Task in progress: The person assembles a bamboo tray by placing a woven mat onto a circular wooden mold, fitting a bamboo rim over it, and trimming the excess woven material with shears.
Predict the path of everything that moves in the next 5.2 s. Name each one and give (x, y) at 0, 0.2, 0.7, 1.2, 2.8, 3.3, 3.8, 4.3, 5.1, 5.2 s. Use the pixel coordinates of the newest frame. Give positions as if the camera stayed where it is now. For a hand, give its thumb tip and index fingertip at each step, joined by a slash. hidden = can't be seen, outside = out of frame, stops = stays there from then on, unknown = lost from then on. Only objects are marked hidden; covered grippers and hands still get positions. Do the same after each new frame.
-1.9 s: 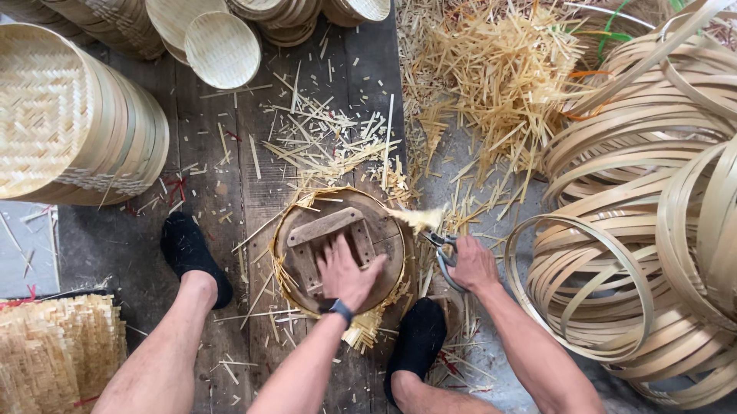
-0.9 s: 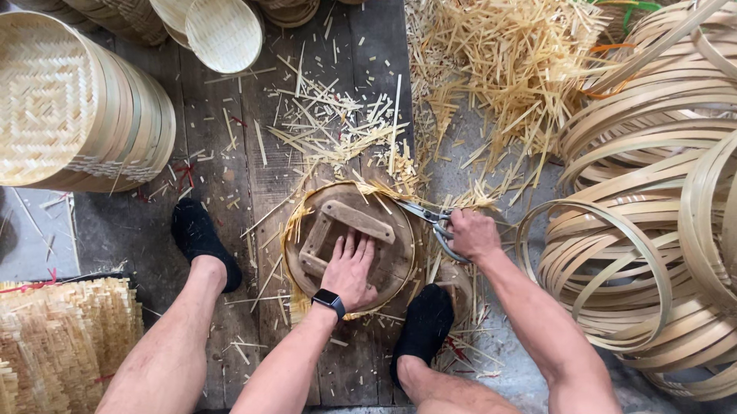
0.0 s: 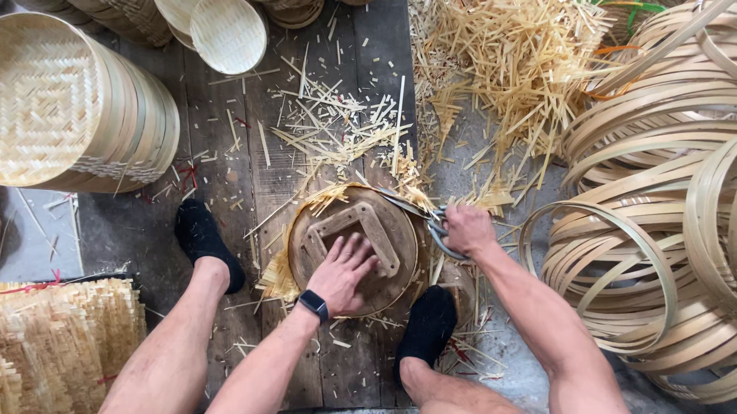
metal shears: (431, 217) (425, 217) (424, 217) (422, 216) (411, 209) (417, 211) (414, 209) (409, 204) (419, 202) (429, 192)
left hand: (358, 287)/(371, 242) (402, 251)/(352, 218) (393, 266)/(365, 218) (383, 276)/(371, 225) (397, 265)/(364, 225) (390, 285)/(373, 233) (375, 294)/(375, 243) (360, 297)/(376, 251) (345, 296)/(367, 270) (360, 288)/(368, 271)
right hand: (446, 222)/(453, 220) (435, 225)/(449, 214) (434, 223)/(450, 214) (438, 221)/(449, 216) (458, 198)/(443, 192) (434, 216)/(443, 209) (436, 213)/(441, 209) (428, 217)/(443, 202) (442, 207)/(446, 211) (450, 200)/(455, 206)

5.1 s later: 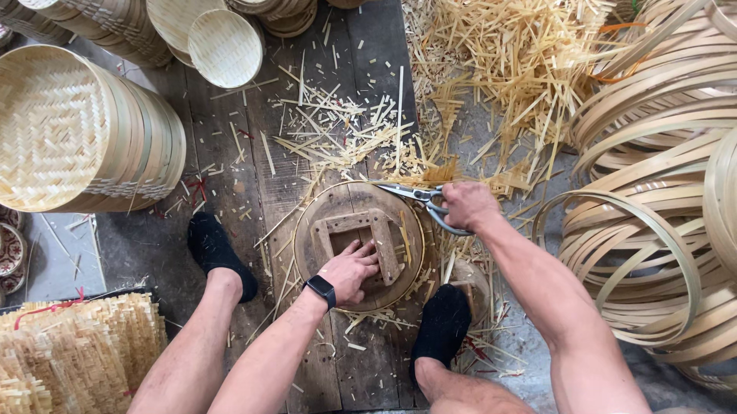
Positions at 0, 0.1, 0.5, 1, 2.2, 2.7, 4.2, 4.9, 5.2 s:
metal shears: (426, 198) (436, 187) (488, 183) (481, 184) stops
round wooden mold: (358, 246) (359, 245) (371, 245) (364, 249) (363, 241) (364, 226) (423, 263) (352, 213) (352, 213)
round woven bamboo tray: (358, 246) (359, 245) (372, 242) (364, 246) (360, 241) (360, 227) (349, 198) (347, 229) (344, 229)
left hand: (356, 295)/(376, 269) (370, 288)/(376, 270) (390, 176)/(386, 175) (407, 194)/(394, 193) (308, 234)/(302, 238) (326, 259)/(313, 259) (306, 229)/(305, 201) (273, 187)/(277, 206) (419, 256)/(390, 219)
right hand: (450, 201)/(455, 205) (458, 193)/(464, 199) (483, 211)/(508, 191) (419, 241)/(425, 242) (418, 252)/(425, 251) (426, 235)/(430, 229) (493, 254)/(464, 223) (428, 268)/(417, 269) (414, 292)/(418, 292)

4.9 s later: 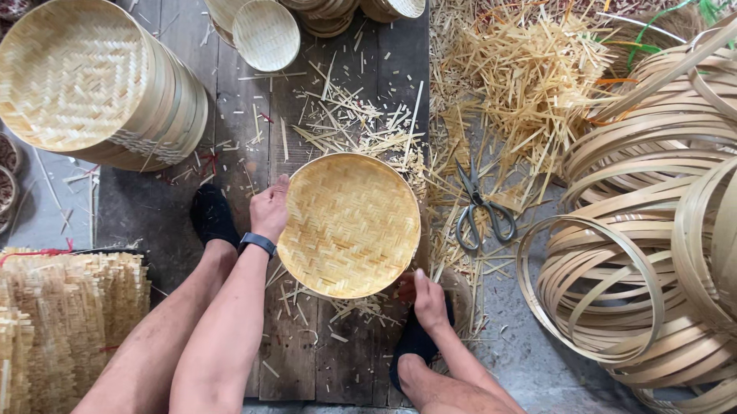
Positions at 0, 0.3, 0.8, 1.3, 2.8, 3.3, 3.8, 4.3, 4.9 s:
round woven bamboo tray: (349, 225) (352, 220) (298, 164) outside outside stops
square woven bamboo mat: hidden hidden outside outside outside outside (235, 167) (360, 214) (365, 204)
left hand: (286, 174)/(283, 195) (414, 259)/(392, 222) (282, 210)/(283, 200) (130, 134)/(133, 117) outside outside (238, 269)/(254, 268) (297, 219)/(271, 215) (325, 238)/(322, 249)
right hand: (418, 274)/(405, 275) (403, 294)/(406, 295) (407, 286)/(411, 296) (411, 283)/(416, 287) (407, 284)/(414, 291) (404, 286)/(410, 291) (432, 254)/(414, 257) (426, 231)/(430, 225) (363, 253)/(369, 220)

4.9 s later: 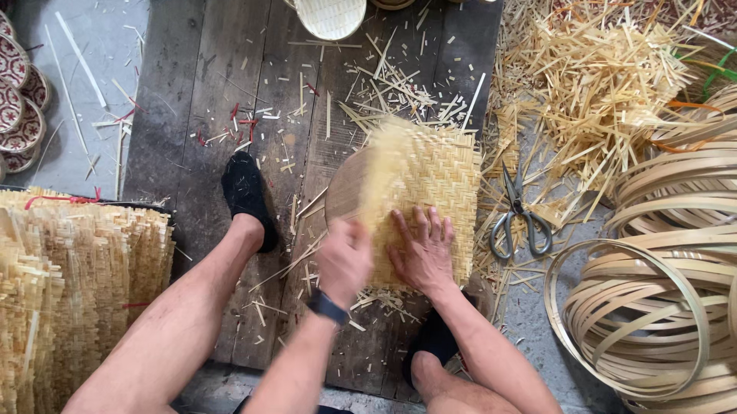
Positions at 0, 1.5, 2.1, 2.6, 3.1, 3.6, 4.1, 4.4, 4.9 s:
square woven bamboo mat: (415, 201) (393, 208) (402, 192) stops
bamboo rim hoop: hidden hidden outside outside (576, 203) (484, 273) (470, 311) (462, 305) (462, 208)
left hand: (361, 228)/(356, 239) (395, 266)/(395, 217) (402, 270)/(397, 214) (403, 267)/(400, 214) (396, 136)/(432, 141) (364, 168)/(373, 195) (396, 184)/(387, 216) (394, 185)/(370, 210) (334, 166)/(343, 198)
right hand: (393, 248)/(404, 216) (657, 302)/(684, 292) outside outside (623, 329)/(615, 318) (623, 229)/(604, 185) (583, 212)/(547, 201) (582, 222)/(542, 209) (630, 190)/(594, 226)

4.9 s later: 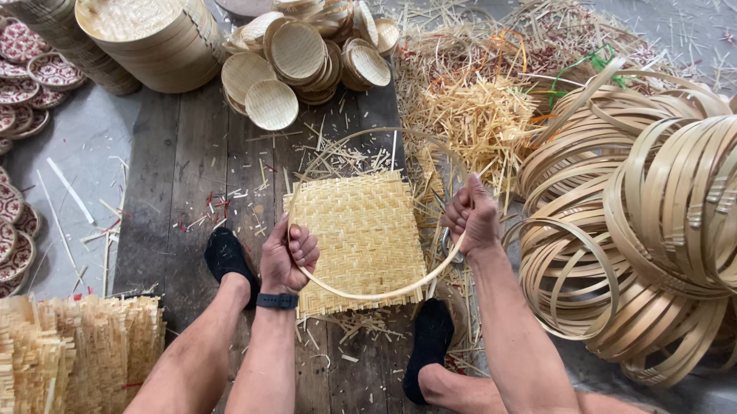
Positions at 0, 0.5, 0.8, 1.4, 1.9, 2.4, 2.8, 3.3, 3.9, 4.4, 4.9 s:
bamboo rim hoop: (378, 214) (351, 207) (346, 226) (347, 236) (348, 236) (352, 241) (351, 242) (352, 238) (363, 235) (358, 234) (356, 237)
left hand: (282, 214)/(293, 235) (273, 231)/(280, 221) (284, 238)/(278, 228) (295, 252)/(286, 248) (294, 254)/(287, 251) (299, 256)/(290, 253) (298, 251)/(290, 253) (317, 214)/(302, 200) (358, 180)/(355, 175) (357, 182)/(351, 189) (358, 181)/(350, 195)
right hand: (477, 174)/(469, 204) (425, 204)/(425, 198) (403, 221)/(407, 217) (401, 234)/(407, 229) (400, 230)/(406, 227) (405, 232)/(413, 230) (408, 234)/(415, 232) (355, 273)/(368, 252) (345, 270)/(342, 259) (367, 178)/(366, 182) (395, 187)/(396, 207)

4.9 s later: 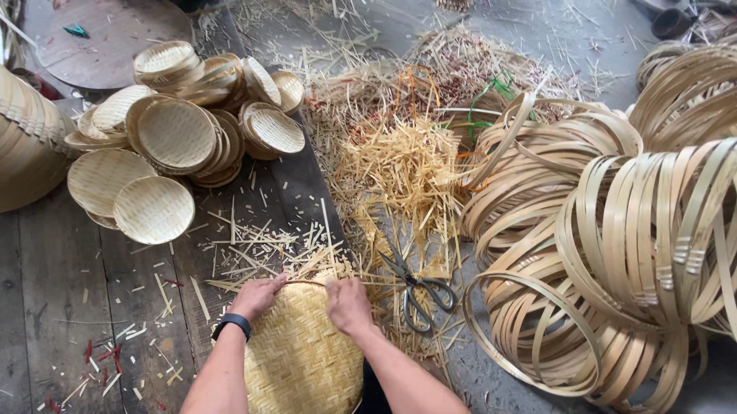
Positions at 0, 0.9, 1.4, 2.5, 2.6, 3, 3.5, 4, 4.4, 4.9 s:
metal shears: (411, 282) (411, 282) (411, 282) (411, 282) (411, 282) (411, 282) (411, 282) (411, 282) (409, 289) (405, 300)
round wooden mold: hidden hidden hidden hidden hidden (297, 345) (317, 379) (318, 389) (325, 385) (316, 372)
square woven bamboo mat: (302, 351) (309, 359) (311, 362) (310, 361) (312, 361) (309, 360) (323, 367) (326, 382) (327, 382) (317, 374)
bamboo rim hoop: (299, 351) (307, 361) (308, 367) (310, 377) (310, 374) (308, 390) (317, 380) (319, 390) (326, 386) (316, 373)
left hand: (284, 276)/(280, 289) (236, 329)/(244, 347) (242, 328)/(243, 340) (219, 388)/(239, 394) (219, 383)/(239, 395) (198, 402)/(188, 370) (296, 382)/(247, 388) (306, 406)/(268, 371) (304, 395)/(289, 353) (358, 388)/(340, 336)
right hand: (330, 277)/(337, 297) (247, 313)/(275, 315) (248, 310)/(282, 312) (371, 325)/(375, 327) (369, 318)/(352, 335) (409, 294)/(379, 292) (348, 349)/(354, 319) (333, 375)/(318, 335) (411, 312)/(414, 298) (426, 332)/(429, 309)

